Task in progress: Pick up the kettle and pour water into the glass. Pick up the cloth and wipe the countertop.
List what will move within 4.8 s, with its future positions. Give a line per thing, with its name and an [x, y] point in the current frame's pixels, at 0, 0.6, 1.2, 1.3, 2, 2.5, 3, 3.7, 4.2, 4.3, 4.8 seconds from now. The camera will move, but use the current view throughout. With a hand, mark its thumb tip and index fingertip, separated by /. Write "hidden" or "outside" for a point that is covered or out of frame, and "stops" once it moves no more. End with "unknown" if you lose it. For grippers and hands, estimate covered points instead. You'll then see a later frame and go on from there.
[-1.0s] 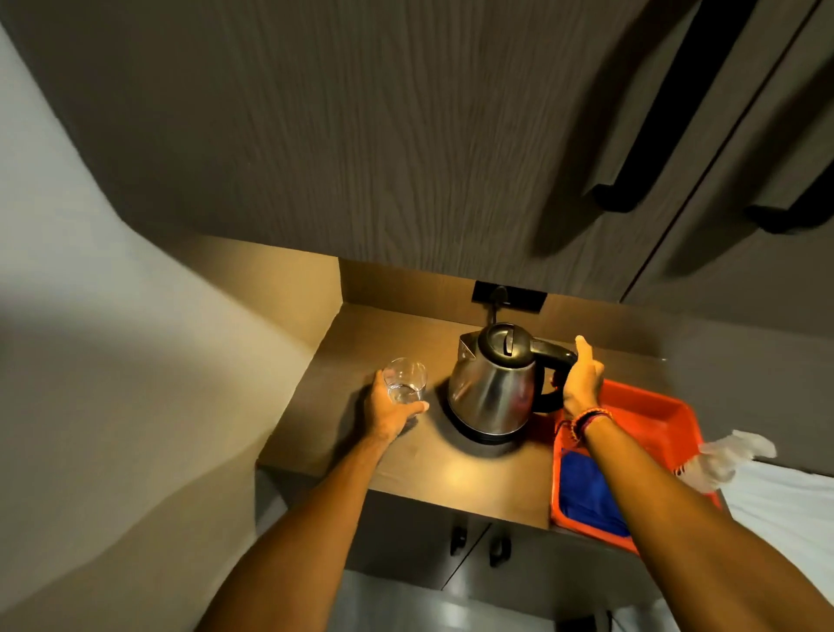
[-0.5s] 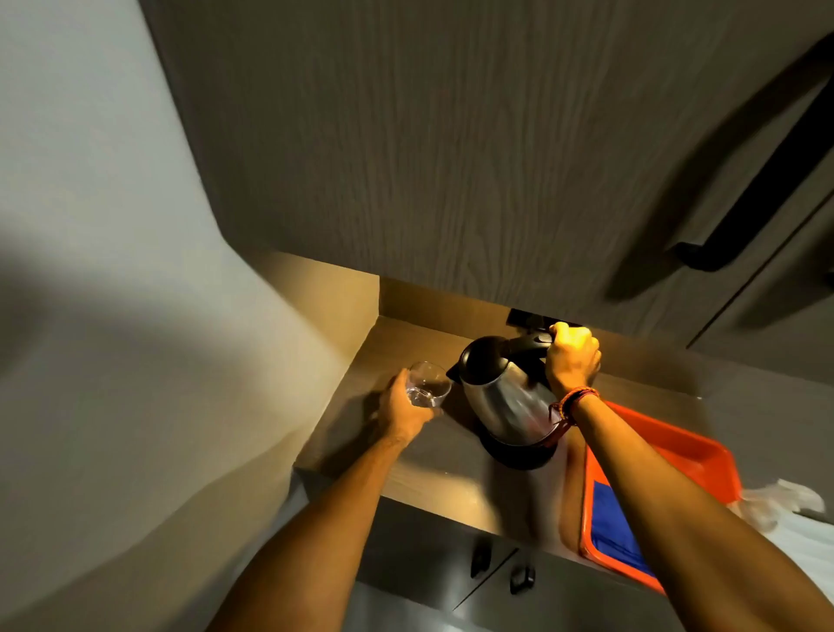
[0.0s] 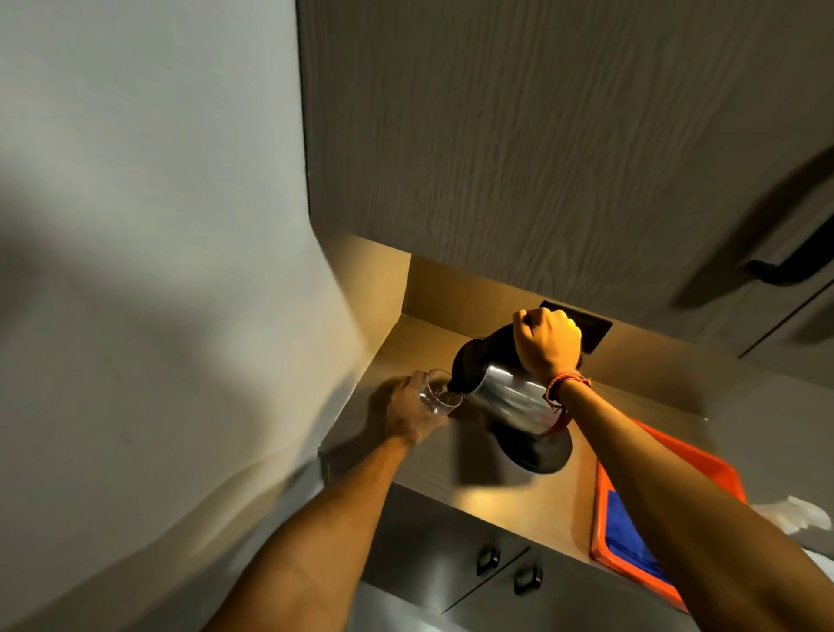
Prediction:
steel electric kettle: [512, 387] [500, 386] [510, 386] [517, 388] [552, 410] stops
clear drinking glass: [440, 392] [434, 394] [442, 392] [445, 391] [466, 391] [461, 396] [461, 396] [461, 396] [466, 391] [465, 390] [402, 353]
folded blue cloth: [631, 538] [631, 538] [631, 538] [631, 538] [631, 538] [631, 538] [646, 531] [471, 467] [472, 466] [472, 468] [466, 392]
left hand: [453, 414]/[435, 382] [442, 421]/[428, 385] [452, 419]/[437, 381] [457, 415]/[437, 380] [481, 420]/[454, 382] [545, 390]/[526, 355] [636, 531]/[638, 524] [460, 462]/[448, 475] [487, 416]/[453, 374] [484, 413]/[456, 380] [427, 365]/[393, 333]
right hand: [526, 316]/[531, 344] [493, 320]/[506, 346] [515, 314]/[527, 344] [537, 315]/[546, 343] [631, 390]/[624, 401] [644, 457]/[628, 461] [663, 522]/[662, 525] [492, 459]/[506, 445] [443, 472]/[462, 443] [442, 469]/[461, 442] [440, 393]/[460, 372]

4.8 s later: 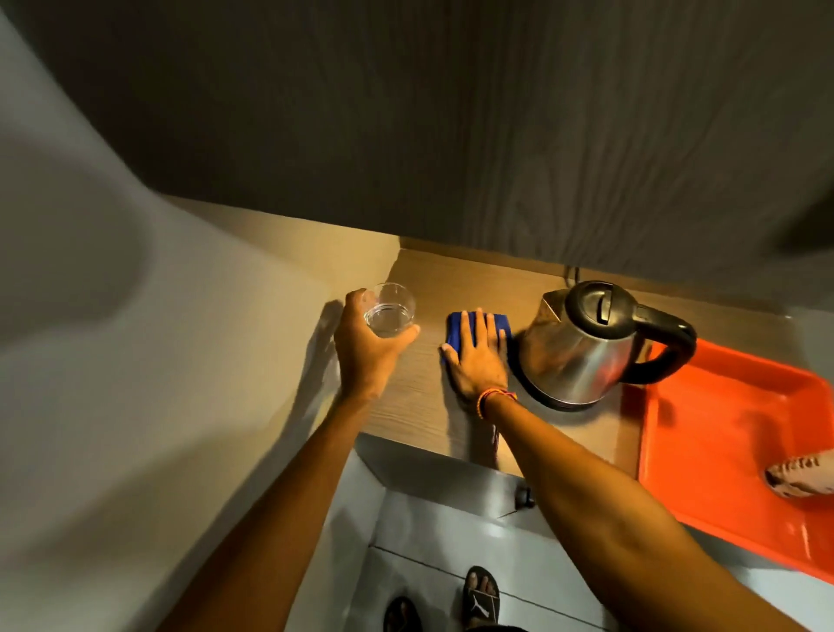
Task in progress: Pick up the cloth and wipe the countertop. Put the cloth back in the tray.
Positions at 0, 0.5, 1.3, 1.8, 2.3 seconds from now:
clear drinking glass: [388, 311] [399, 317] [452, 354] stops
folded blue cloth: [478, 336] [439, 390] [504, 431] [554, 431] [713, 482]
left hand: [419, 322]/[374, 290] [428, 335]/[387, 299] [474, 385]/[424, 360] [540, 414]/[534, 413] [694, 471]/[676, 435]
right hand: [447, 344]/[469, 313] [414, 416]/[425, 376] [545, 428]/[537, 442] [575, 420]/[587, 425] [734, 479]/[740, 482]

